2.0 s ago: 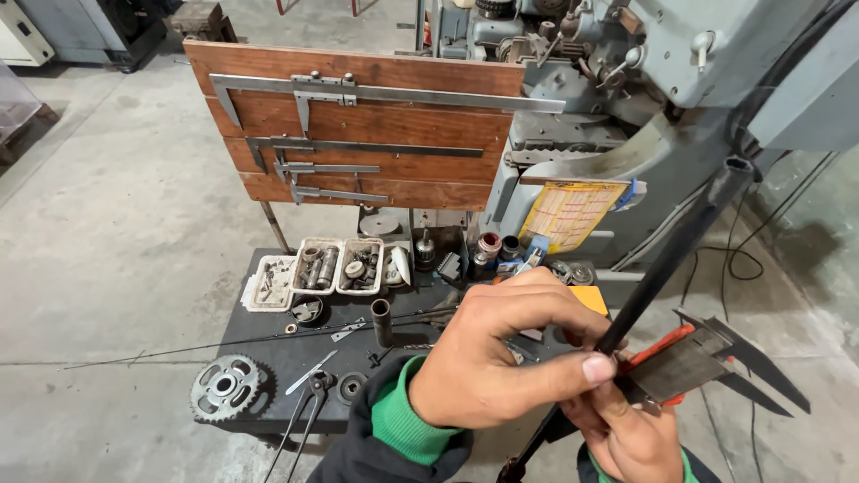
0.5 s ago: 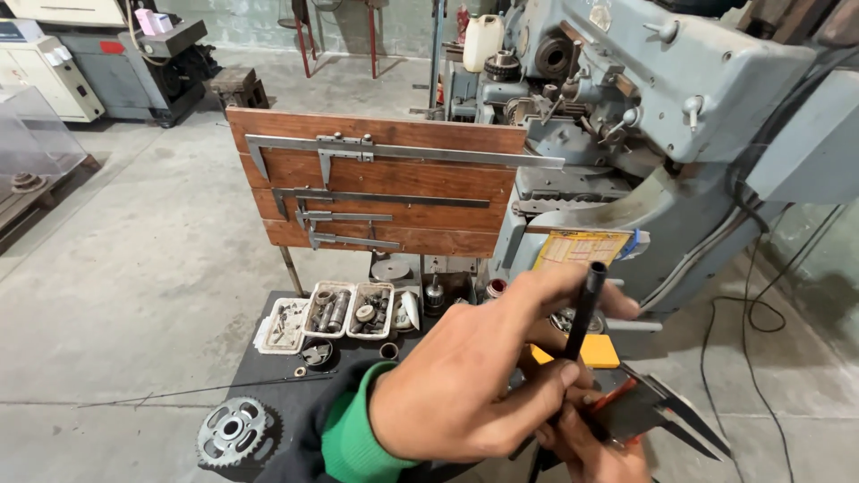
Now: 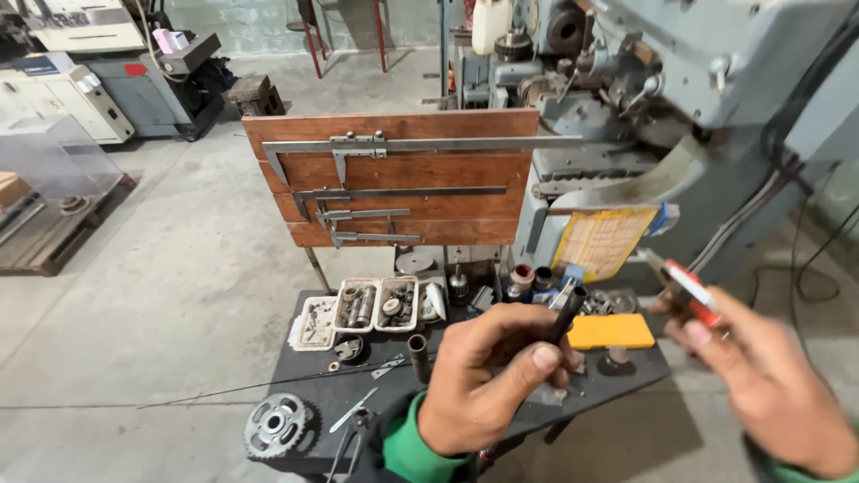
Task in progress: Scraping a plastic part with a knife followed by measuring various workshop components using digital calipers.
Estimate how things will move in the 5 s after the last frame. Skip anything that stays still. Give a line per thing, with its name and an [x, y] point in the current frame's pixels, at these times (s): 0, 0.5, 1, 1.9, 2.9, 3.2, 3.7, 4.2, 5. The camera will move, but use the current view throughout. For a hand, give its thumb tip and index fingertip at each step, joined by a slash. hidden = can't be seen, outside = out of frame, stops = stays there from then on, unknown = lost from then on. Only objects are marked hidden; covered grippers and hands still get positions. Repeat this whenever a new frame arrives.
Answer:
orange digital caliper: [693, 298] [623, 321] [615, 348] [578, 445] outside outside outside outside [557, 482]
black tubular rod: [556, 335] [561, 412] [557, 415] outside outside outside outside outside outside
left hand: [547, 351]/[556, 323] [547, 433]/[554, 407] [550, 432]/[552, 410] outside outside outside outside outside outside
right hand: [688, 332]/[666, 307] [626, 351]/[652, 306] [624, 382]/[643, 325] outside/[624, 432] outside/[597, 477] outside/[596, 482] outside/[591, 476] outside/[600, 480] outside/[604, 472]

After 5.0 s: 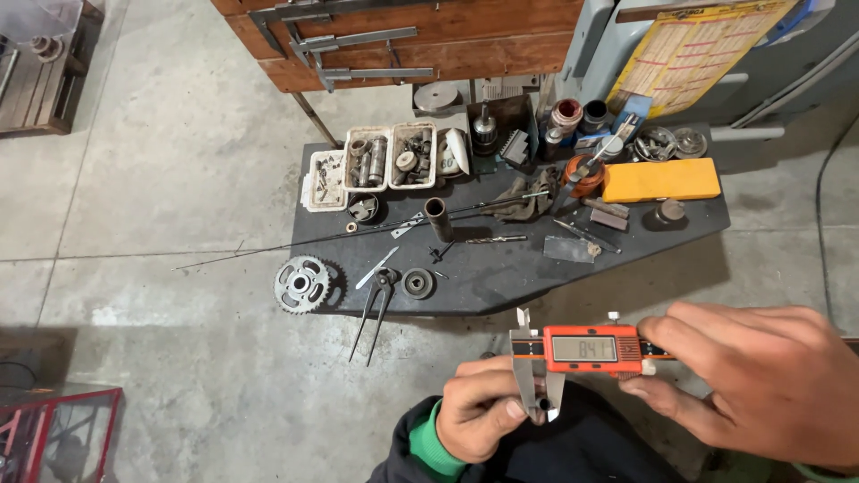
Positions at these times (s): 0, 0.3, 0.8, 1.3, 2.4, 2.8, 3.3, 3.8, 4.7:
orange digital caliper: [596, 349] [592, 354] [592, 355] [595, 353] [588, 354] [679, 291] [675, 205] [636, 197] hidden
black tubular rod: [541, 401] [538, 408] [540, 410] [539, 401] [525, 387] [531, 394] [510, 345] [518, 339] [489, 334]
left hand: [520, 403]/[538, 395] [519, 404]/[536, 394] [521, 407]/[534, 399] [533, 412]/[532, 388] [526, 397]/[528, 377] [534, 400]/[543, 395] [499, 381]/[501, 394] [520, 354]/[521, 362] [500, 308]/[492, 314]
right hand: [633, 386]/[657, 343] [632, 391]/[663, 357] [631, 395]/[663, 357] [635, 394]/[662, 353] [619, 395]/[650, 351] [677, 317]/[695, 303] [696, 208]/[694, 207] [661, 205]/[656, 194] [505, 354]/[489, 341]

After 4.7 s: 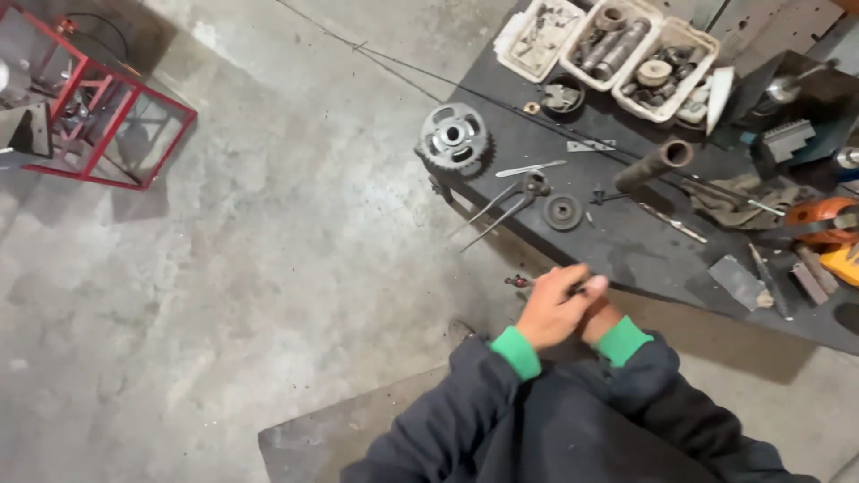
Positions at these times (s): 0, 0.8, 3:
black tubular rod: [558, 287] [520, 219] hidden
long-handled metal pincers: [502, 209] [502, 209] outside
left hand: [599, 283]/[583, 280] [480, 265]/[452, 217] [184, 56]/[203, 26]
right hand: [555, 306]/[547, 286] [519, 223]/[522, 221] [542, 83]/[554, 76]

